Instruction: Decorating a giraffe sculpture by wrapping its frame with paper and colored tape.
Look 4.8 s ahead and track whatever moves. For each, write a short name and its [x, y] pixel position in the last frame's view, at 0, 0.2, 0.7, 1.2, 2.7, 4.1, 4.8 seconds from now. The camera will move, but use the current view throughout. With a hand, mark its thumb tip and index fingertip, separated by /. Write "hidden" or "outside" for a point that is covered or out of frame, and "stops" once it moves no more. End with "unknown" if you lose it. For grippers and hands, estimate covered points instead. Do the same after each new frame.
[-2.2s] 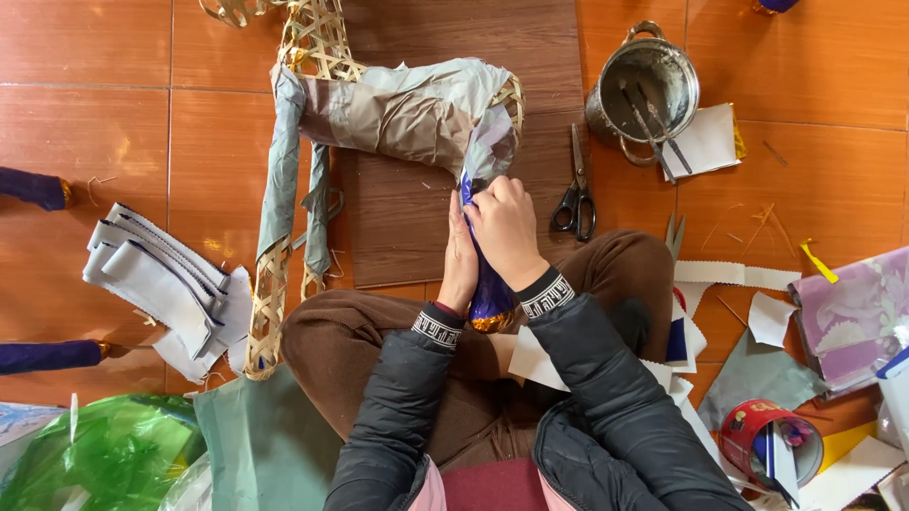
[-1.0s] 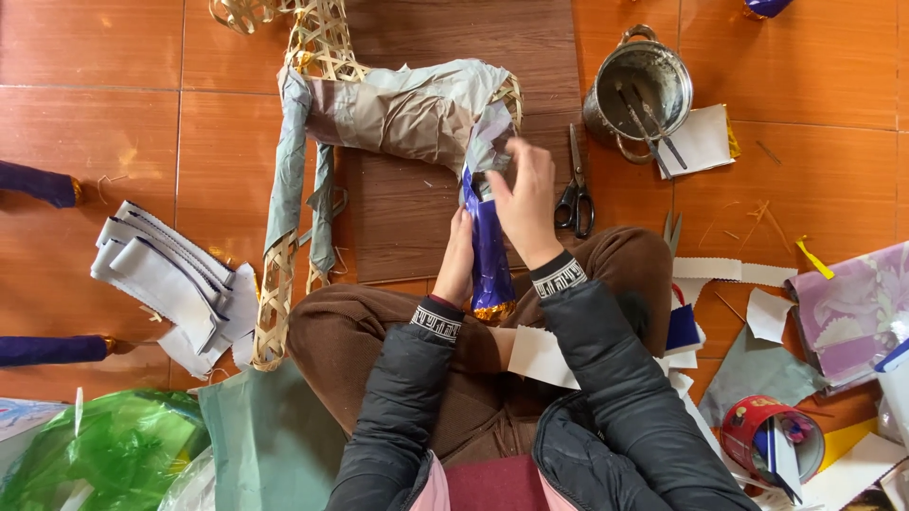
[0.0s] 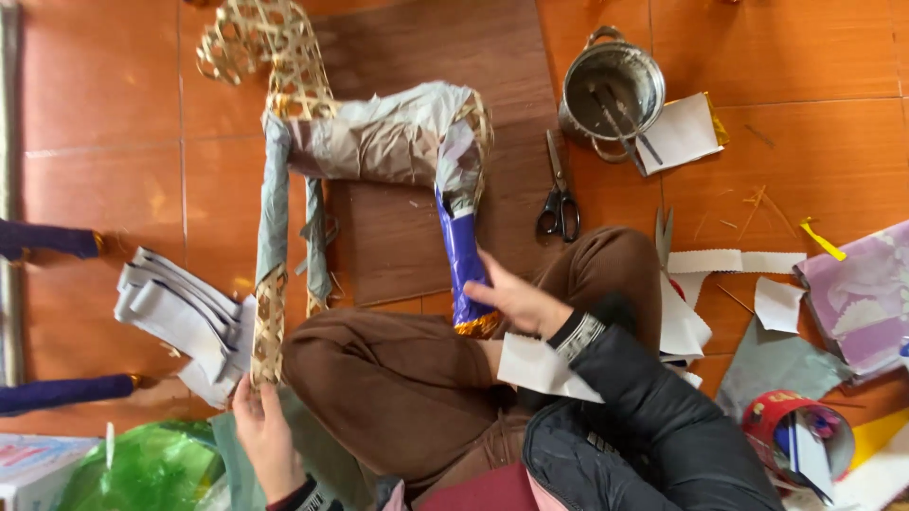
paper-covered bamboo giraffe frame: [372, 142] [389, 125] [434, 63] [441, 95] stops
gold foil square with white back: [677, 135] [677, 135] [677, 135] [677, 135] [464, 304] [418, 305] [426, 312]
left hand: [268, 390]/[251, 374] [274, 354]/[249, 337] [402, 305]/[383, 290] [358, 280]/[360, 277] [427, 316]/[431, 301] [387, 306]/[395, 296] [397, 308]/[399, 299]
right hand: [466, 290]/[466, 249] [478, 271]/[478, 231] [640, 169]/[637, 153] [654, 187]/[670, 164] [444, 308]/[440, 300] [409, 327]/[411, 327] [398, 304]/[387, 292]

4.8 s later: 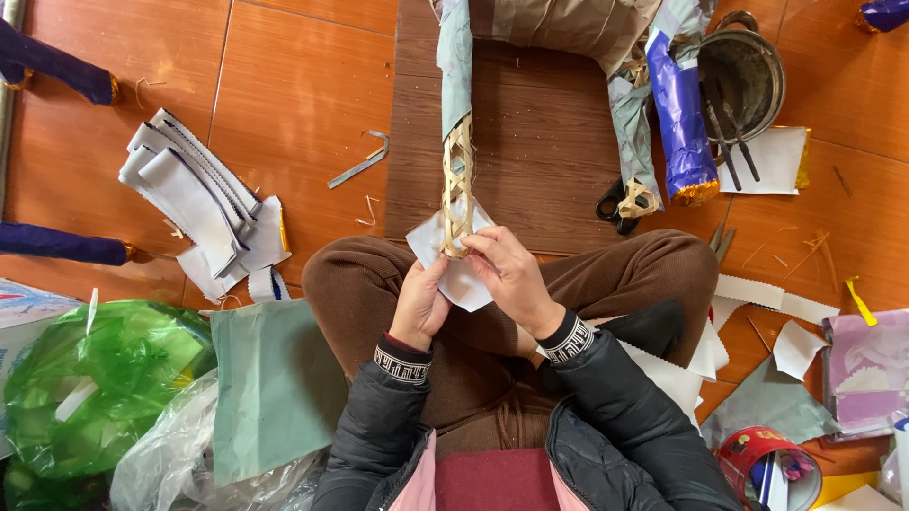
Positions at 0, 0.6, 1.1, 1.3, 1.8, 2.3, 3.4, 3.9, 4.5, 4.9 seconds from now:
gold foil square with white back: [457, 261] [454, 259] [449, 261] [447, 252] [451, 247] [448, 237] [462, 235] [476, 243] stops
left hand: [443, 253]/[444, 243] [438, 243]/[448, 236] [430, 245]/[444, 240] [422, 242]/[440, 233] [420, 236]/[446, 227] [467, 262]/[450, 239] [463, 193]/[443, 176] [486, 209]/[452, 178] [490, 202]/[462, 178] [489, 202]/[464, 177]
right hand: [467, 255]/[460, 239] [452, 258]/[462, 234] [451, 254]/[461, 247] [457, 265]/[464, 230] [497, 306]/[486, 257] [480, 236]/[487, 240] [471, 211]/[483, 191] [512, 214]/[507, 199] [485, 218]/[495, 219] [481, 224]/[489, 201]

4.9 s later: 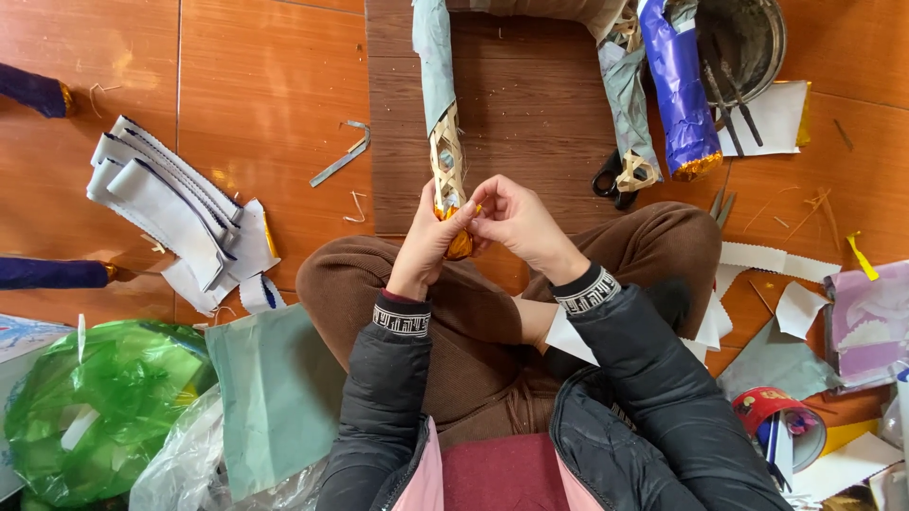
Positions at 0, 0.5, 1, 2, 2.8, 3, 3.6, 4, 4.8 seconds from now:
paper-covered bamboo giraffe frame: [525, 11] [528, 16] [530, 22] outside outside outside outside outside outside
long purple paper strip with white back: [571, 336] [571, 336] [571, 336] [651, 338] [799, 168] [778, 100] [692, 119] [743, 142] [613, 242]
left hand: [472, 200]/[445, 174] [473, 201]/[450, 173] [471, 211]/[448, 178] [462, 210]/[447, 177] [463, 226]/[457, 193] [464, 223]/[456, 191] [471, 219]/[455, 174] [465, 212]/[456, 185] [394, 224]/[418, 206]
right hand: [465, 224]/[472, 199] [463, 212]/[463, 209] [463, 247]/[475, 175] [625, 302]/[622, 302] [809, 44]/[804, 58] [791, 17]/[803, 21] [681, 47]/[675, 43] [745, 44]/[726, 57] [435, 229]/[411, 207]

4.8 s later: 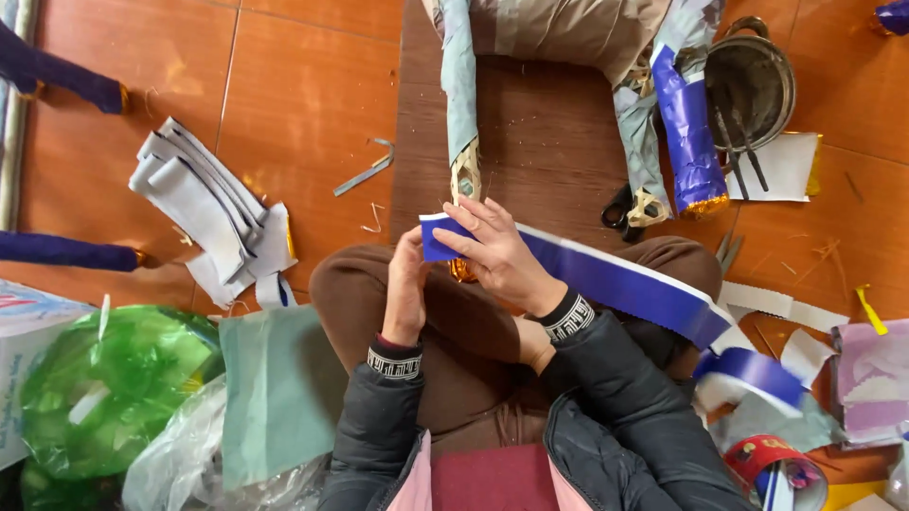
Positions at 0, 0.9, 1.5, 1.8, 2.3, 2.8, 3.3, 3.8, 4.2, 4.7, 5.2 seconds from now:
gold foil square with white back: [460, 270] [469, 273] [469, 273] [477, 270] [480, 274] [483, 277] [469, 290] [464, 283] stops
long purple paper strip with white back: [618, 280] [587, 227] [590, 235] [593, 232] [598, 248] [607, 267] [413, 221] [512, 124] [509, 178] [481, 162] [470, 189]
left hand: [415, 245]/[438, 230] [433, 235]/[433, 247] [452, 245]/[439, 210] [484, 245]/[453, 213] [493, 246]/[456, 209] [477, 239]/[462, 223] [378, 204]/[313, 180] [505, 212]/[511, 176] [477, 226]/[449, 201] [475, 234]/[436, 188] [482, 246]/[423, 183]
right hand: [452, 253]/[432, 230] [515, 238]/[519, 242] [517, 239]/[512, 234] [515, 239]/[509, 236] [517, 247]/[498, 246] [460, 213]/[454, 201] [448, 224]/[447, 208] [489, 206]/[485, 233] [477, 211]/[489, 230] [480, 222]/[466, 204] [424, 199]/[430, 203]

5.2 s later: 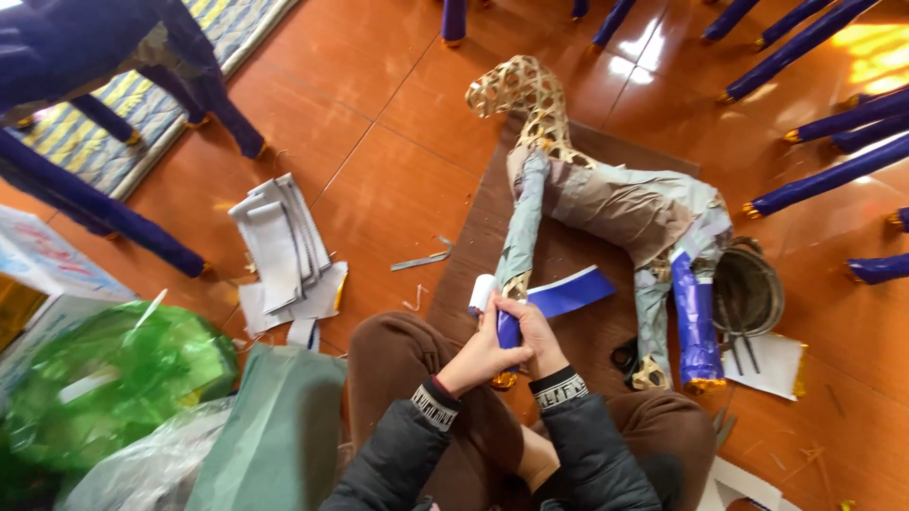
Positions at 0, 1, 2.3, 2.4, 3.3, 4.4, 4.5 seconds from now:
paper-covered bamboo giraffe frame: [618, 206] [606, 218] [602, 215] [598, 215] [617, 219] [602, 249] [592, 251]
gold foil square with white back: [504, 379] [492, 406] [486, 413] [485, 416] [493, 414] [466, 423] [469, 422]
long purple paper strip with white back: [547, 301] [499, 294] [536, 325] [502, 323] [556, 268] [531, 305] [533, 305]
left hand: [539, 351]/[495, 283] [503, 256]/[472, 200] [522, 353]/[490, 297] [523, 354]/[488, 292] [514, 279]/[487, 238] [525, 313]/[512, 299] [526, 313]/[517, 300]
right hand: [490, 296]/[492, 301] [484, 338]/[535, 293] [488, 296]/[492, 297] [488, 296]/[492, 296] [534, 289]/[528, 307] outside outside

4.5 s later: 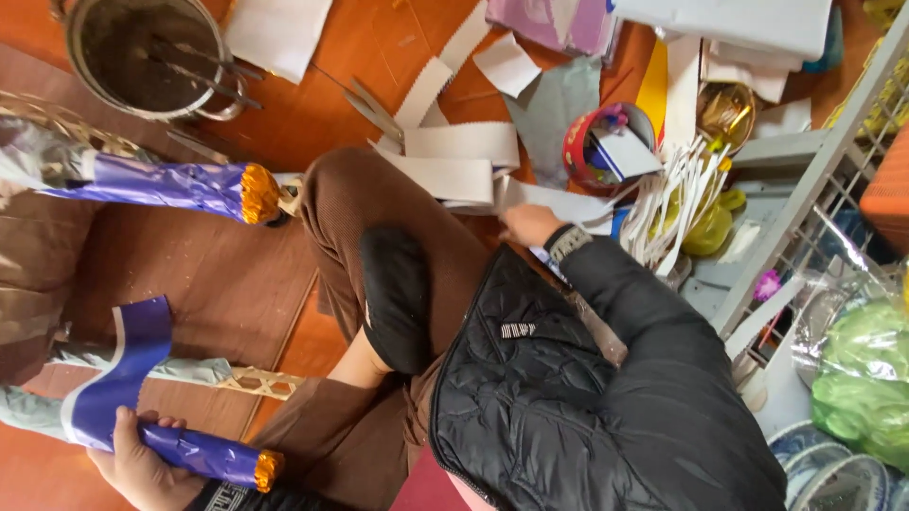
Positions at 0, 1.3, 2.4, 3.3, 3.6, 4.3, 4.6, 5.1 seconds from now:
paper-covered bamboo giraffe frame: [31, 284] [54, 265] outside outside outside outside outside outside
gold foil square with white back: [267, 470] [260, 475] [288, 454] [260, 481] [284, 453] [290, 455] [274, 468] [290, 456]
long purple paper strip with white back: [114, 393] [90, 407] [182, 426] [86, 441] [141, 417] [173, 422] [167, 438] [192, 433]
left hand: [119, 413]/[106, 417] [94, 420]/[82, 419] [148, 413]/[87, 415] outside [49, 399]/[21, 420] [93, 413]/[30, 423] [45, 447]/outside [37, 428]/outside
right hand: [506, 238]/[515, 230] [549, 265]/[577, 252] [82, 443]/[93, 424] [45, 410]/[87, 414] [61, 378]/[93, 370] [1, 438]/[46, 412] outside/[21, 422] outside

